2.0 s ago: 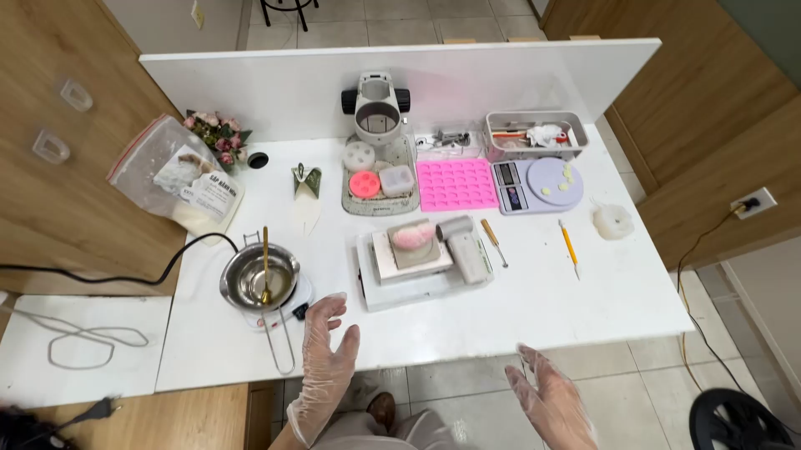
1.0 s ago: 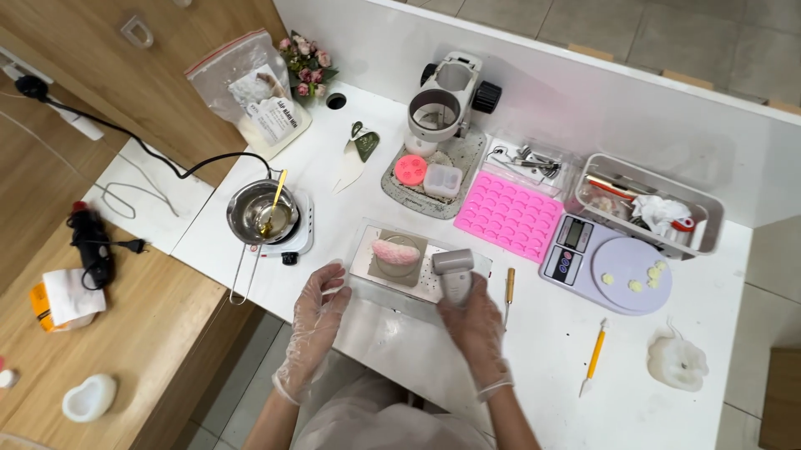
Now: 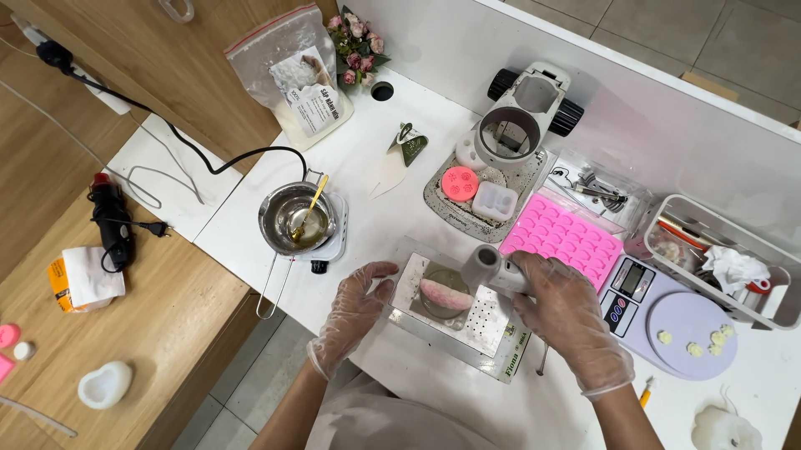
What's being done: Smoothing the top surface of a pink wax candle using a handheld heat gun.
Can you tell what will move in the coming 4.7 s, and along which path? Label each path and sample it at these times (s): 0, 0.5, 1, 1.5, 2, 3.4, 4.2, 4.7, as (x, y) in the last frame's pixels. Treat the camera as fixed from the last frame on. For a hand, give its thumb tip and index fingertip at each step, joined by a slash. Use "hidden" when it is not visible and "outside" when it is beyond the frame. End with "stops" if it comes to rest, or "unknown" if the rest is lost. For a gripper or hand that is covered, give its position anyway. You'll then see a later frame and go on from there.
grey handheld heat gun: (496, 271) (481, 260) (465, 264) (519, 337) (448, 364) (413, 350) (390, 333) (394, 339)
left hand: (390, 283)/(399, 265) (394, 272)/(403, 257) (392, 272)/(397, 256) (372, 305)/(381, 293) (380, 352)/(389, 336) (332, 305)/(347, 303) (340, 309)/(354, 307) (337, 311)/(351, 306)
right hand: (517, 303)/(513, 260) (503, 293)/(500, 253) (492, 293)/(489, 250) (523, 361)/(545, 332) (461, 368)/(472, 347) (424, 366)/(446, 355) (398, 349)/(420, 334) (400, 353)/(422, 339)

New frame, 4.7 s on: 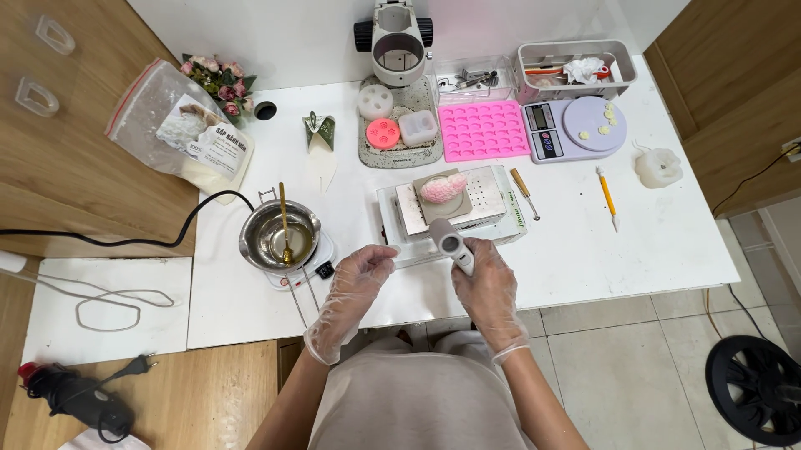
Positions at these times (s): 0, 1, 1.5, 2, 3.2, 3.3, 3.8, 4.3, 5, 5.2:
grey handheld heat gun: (452, 245) (479, 231) (491, 231) (475, 234) (489, 239) (489, 238) (475, 239) (445, 249) (453, 244) (440, 244)
left hand: (391, 268)/(397, 257) (378, 267)/(385, 256) (377, 266)/(383, 255) (375, 269)/(381, 257) (380, 272)/(388, 261) (381, 273)/(388, 263) (374, 271)/(380, 259) (378, 268)/(384, 256) stops
right hand: (454, 270)/(461, 245) (480, 256)/(490, 234) (489, 259)/(501, 237) (478, 258)/(486, 237) (490, 268)/(501, 246) (489, 266)/(501, 243) (478, 265)/(486, 243) (450, 274)/(456, 251) (456, 273)/(464, 248) (447, 272)/(452, 249)

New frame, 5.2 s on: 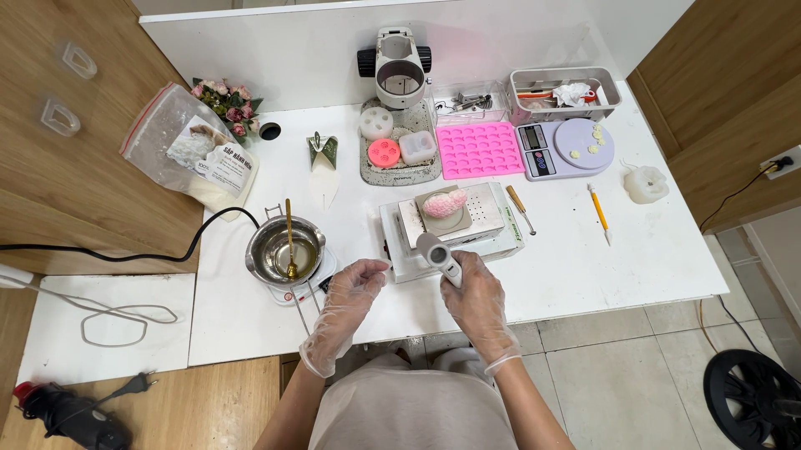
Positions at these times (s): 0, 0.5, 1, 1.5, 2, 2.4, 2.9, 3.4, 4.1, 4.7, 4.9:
grey handheld heat gun: (439, 256) (466, 251) (485, 245) (485, 246) (485, 247) (486, 248) (492, 242) (485, 236) (489, 229) stops
left hand: (383, 282)/(389, 271) (381, 281)/(386, 270) (382, 281)/(388, 270) (384, 284)/(390, 272) (386, 284)/(392, 272) (387, 285)/(394, 273) (392, 289)/(398, 278) (385, 292)/(388, 282) (390, 296)/(396, 284) stops
right hand: (446, 283)/(450, 261) (468, 277)/(474, 256) (483, 270)/(492, 251) (484, 270)/(493, 251) (484, 272)/(493, 253) (484, 272)/(494, 253) (481, 268)/(489, 249) (462, 256)/(470, 245) (472, 244)/(474, 241) stops

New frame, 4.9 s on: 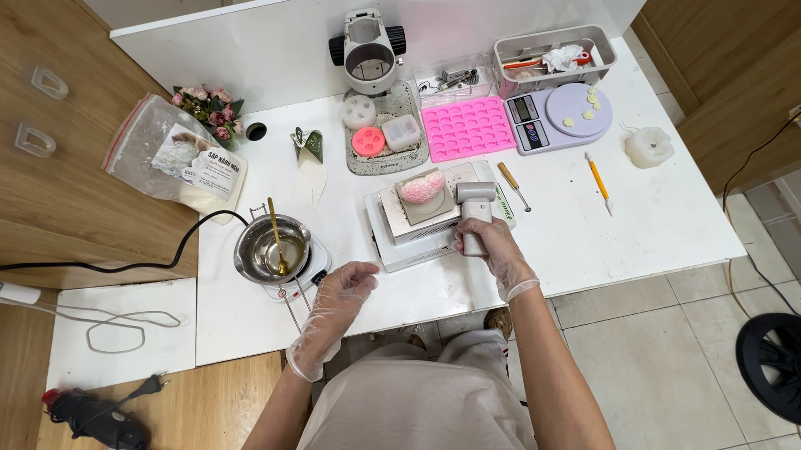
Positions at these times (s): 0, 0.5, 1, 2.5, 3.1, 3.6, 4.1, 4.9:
grey handheld heat gun: (476, 210) (476, 210) (478, 208) (441, 153) (478, 178) (478, 169) (468, 173) (460, 188)
left hand: (372, 285)/(379, 274) (373, 284)/(381, 274) (374, 279)/(381, 269) (410, 224)/(413, 225) (396, 201)/(396, 197) (402, 200)/(391, 195) (427, 170)/(405, 165) (423, 168)/(407, 165)
right hand: (458, 226)/(463, 222) (458, 227)/(462, 222) (463, 228)/(468, 223) (455, 173)/(447, 167) (481, 200)/(477, 194) (492, 193)/(481, 175) (481, 195)/(469, 178) (476, 205)/(457, 189)

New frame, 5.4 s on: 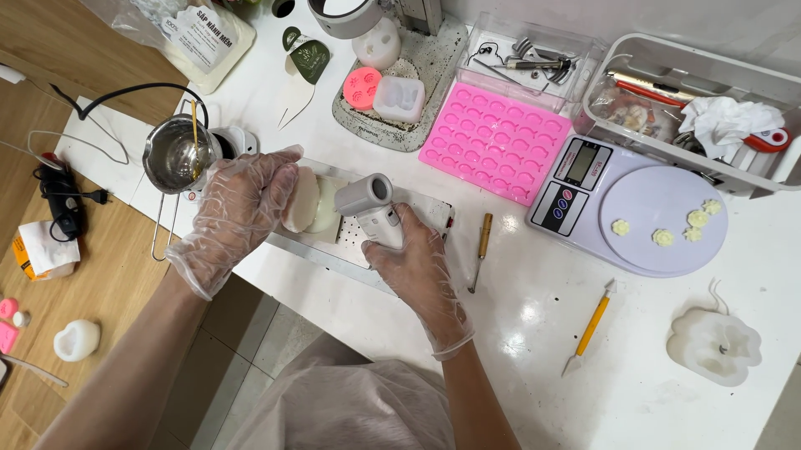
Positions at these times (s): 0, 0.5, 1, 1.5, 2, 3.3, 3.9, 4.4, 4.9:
grey handheld heat gun: (374, 210) (375, 211) (377, 212) (381, 216) (385, 217) (398, 188) (396, 199) (388, 198) (396, 194)
left hand: (291, 172)/(300, 167) (300, 175)/(308, 172) (294, 174)/(308, 161) (271, 205)/(271, 167) (295, 225)/(286, 185) (305, 219)/(298, 180) stops
right hand: (367, 248)/(378, 210) (364, 250)/(374, 216) (369, 248)/(377, 213) (375, 252)/(390, 214) (392, 252)/(402, 218) (408, 237)/(417, 192) (403, 246)/(416, 201) (397, 243)/(405, 197) (405, 236)/(414, 194)

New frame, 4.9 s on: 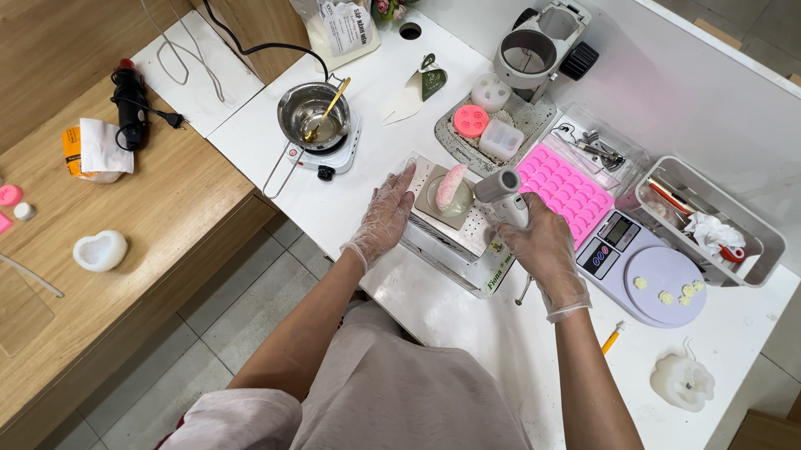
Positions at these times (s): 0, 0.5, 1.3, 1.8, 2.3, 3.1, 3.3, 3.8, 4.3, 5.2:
grey handheld heat gun: (504, 200) (514, 196) (506, 193) (507, 189) (506, 187) (502, 211) (501, 206) (491, 203) (484, 219) (467, 249)
left hand: (410, 193)/(415, 164) (413, 193)/(419, 162) (415, 193)/(427, 177) (414, 193)/(427, 179) (414, 193)/(425, 180) (413, 194)/(424, 187) (417, 198)/(421, 170) (421, 225)/(438, 162) (422, 218)/(444, 160) (420, 224)/(444, 152)
right hand: (502, 232)/(515, 205) (496, 233)/(510, 204) (483, 207)/(495, 197) (482, 206)/(494, 196) (481, 204)/(491, 193) (488, 245)/(497, 226) (486, 239)/(497, 220) (473, 237)/(495, 216) (453, 244)/(485, 231) (434, 270)/(463, 261)

